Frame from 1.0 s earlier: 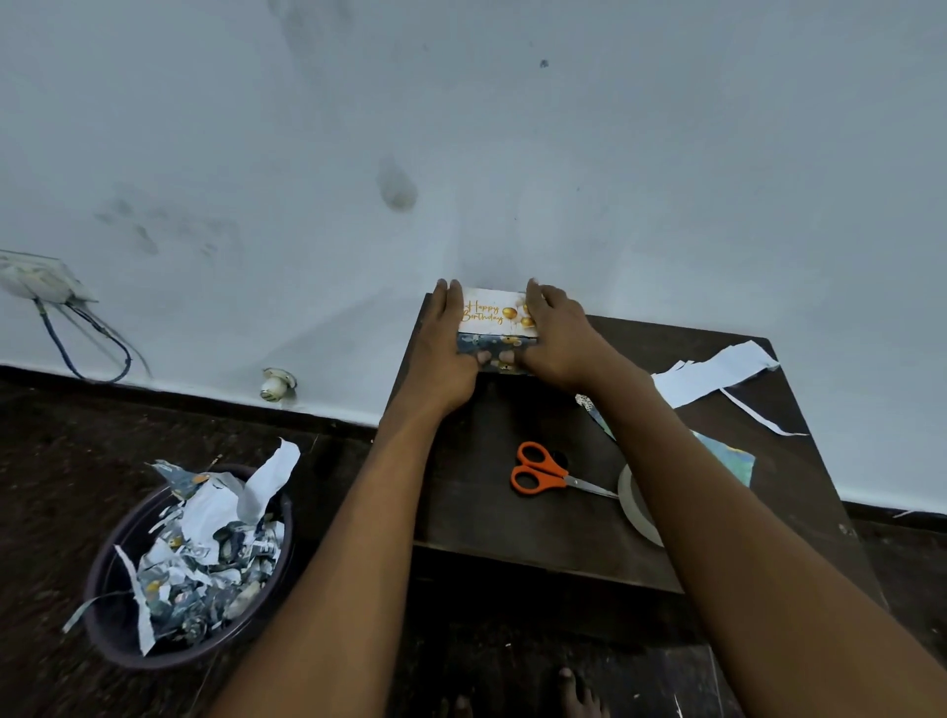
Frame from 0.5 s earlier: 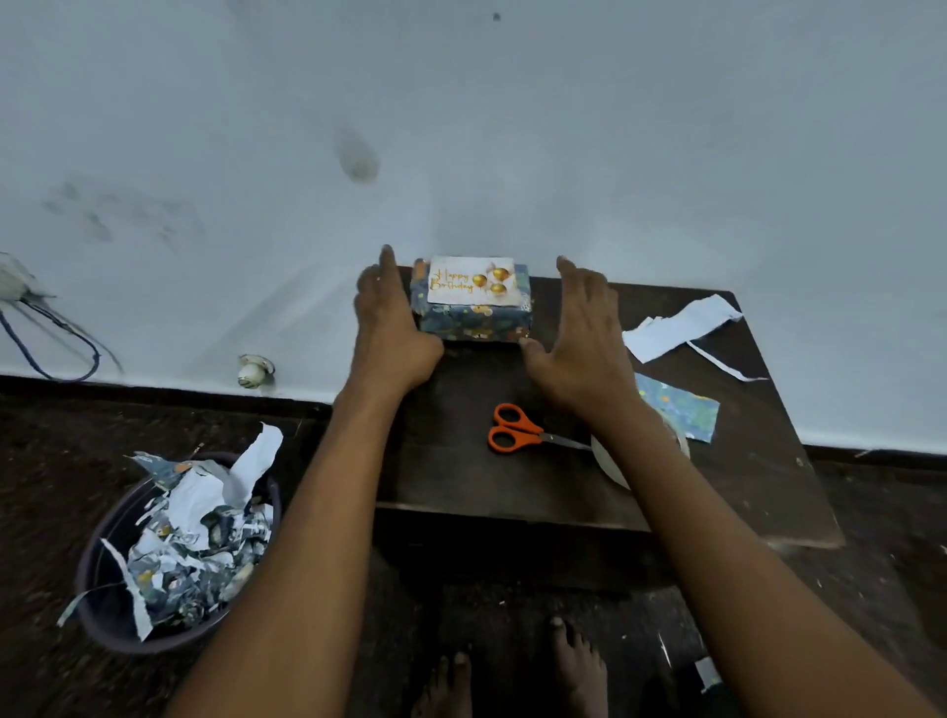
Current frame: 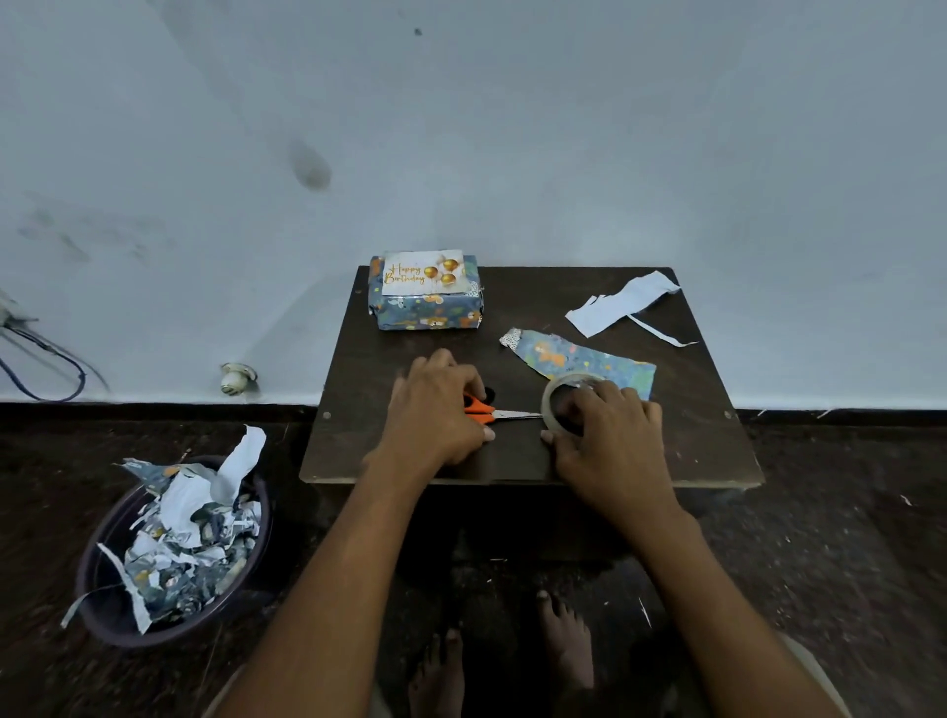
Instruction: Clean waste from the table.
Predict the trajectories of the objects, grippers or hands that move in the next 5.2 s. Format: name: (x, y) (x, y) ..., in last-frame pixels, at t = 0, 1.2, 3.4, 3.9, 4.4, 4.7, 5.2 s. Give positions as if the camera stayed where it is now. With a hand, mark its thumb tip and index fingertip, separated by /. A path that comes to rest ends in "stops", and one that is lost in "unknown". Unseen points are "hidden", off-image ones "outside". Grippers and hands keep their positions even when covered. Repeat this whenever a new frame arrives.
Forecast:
orange-handled scissors: (485, 413) (779, 497) hidden hidden hidden hidden hidden
roll of tape: (574, 403) (792, 496) hidden hidden hidden hidden hidden
dark wooden cabinet door: (518, 518) (518, 518) (517, 593) (511, 589) (520, 575) (504, 553) (501, 538)
left hand: (495, 435)/(485, 392) (783, 534)/(784, 543) (718, 618)/(708, 617) (717, 616)/(703, 608) (728, 613)/(714, 590) (721, 578)/(695, 557) (707, 571)/(700, 545)
right hand: (547, 435)/(566, 425) (781, 505)/(783, 487) unknown

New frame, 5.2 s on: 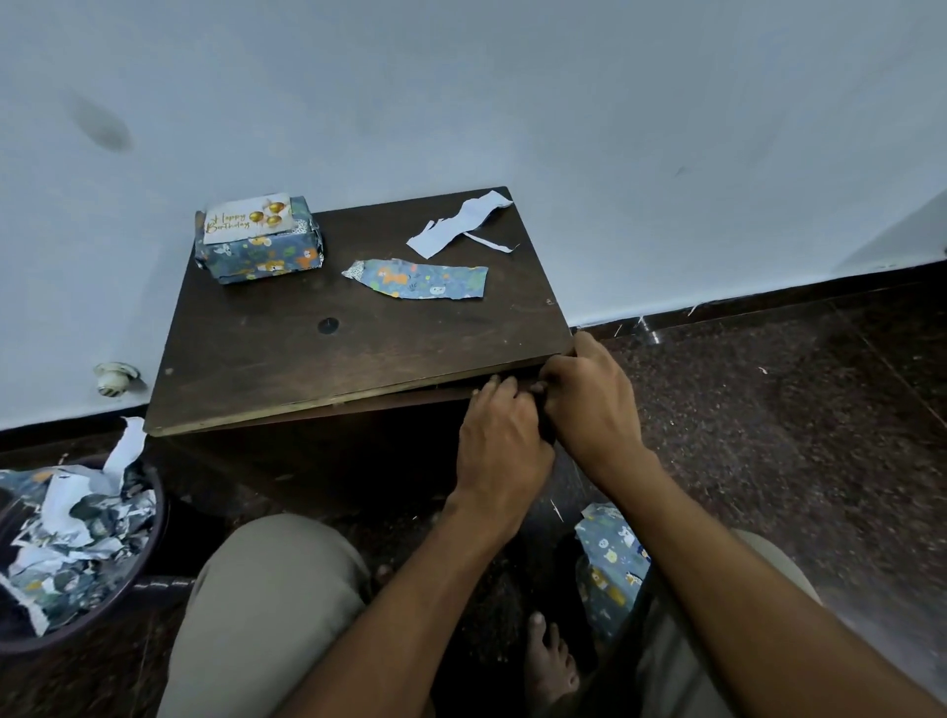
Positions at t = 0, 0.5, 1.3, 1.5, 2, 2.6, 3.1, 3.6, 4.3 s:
dark wooden cabinet door: (370, 452) (366, 448) (352, 433) (352, 433) hidden hidden hidden hidden hidden
wrapping paper scraps: (420, 278) (420, 278) (410, 259) (407, 245) (401, 255) (329, 247) (140, 255) (29, 426) (30, 524)
left hand: (528, 427)/(528, 411) (512, 389)/(516, 390) (415, 282)/(363, 250) (411, 264)/(365, 237) (404, 261)/(390, 244) (280, 241)/(354, 244) (99, 261)/(114, 233) outside/(21, 429) outside
right hand: (546, 386)/(551, 390) (541, 382)/(555, 388) (394, 244)/(428, 197) (399, 261)/(420, 232) (397, 257)/(416, 269) (298, 230)/(299, 232) (96, 222)/(113, 241) outside (19, 523)/(33, 505)

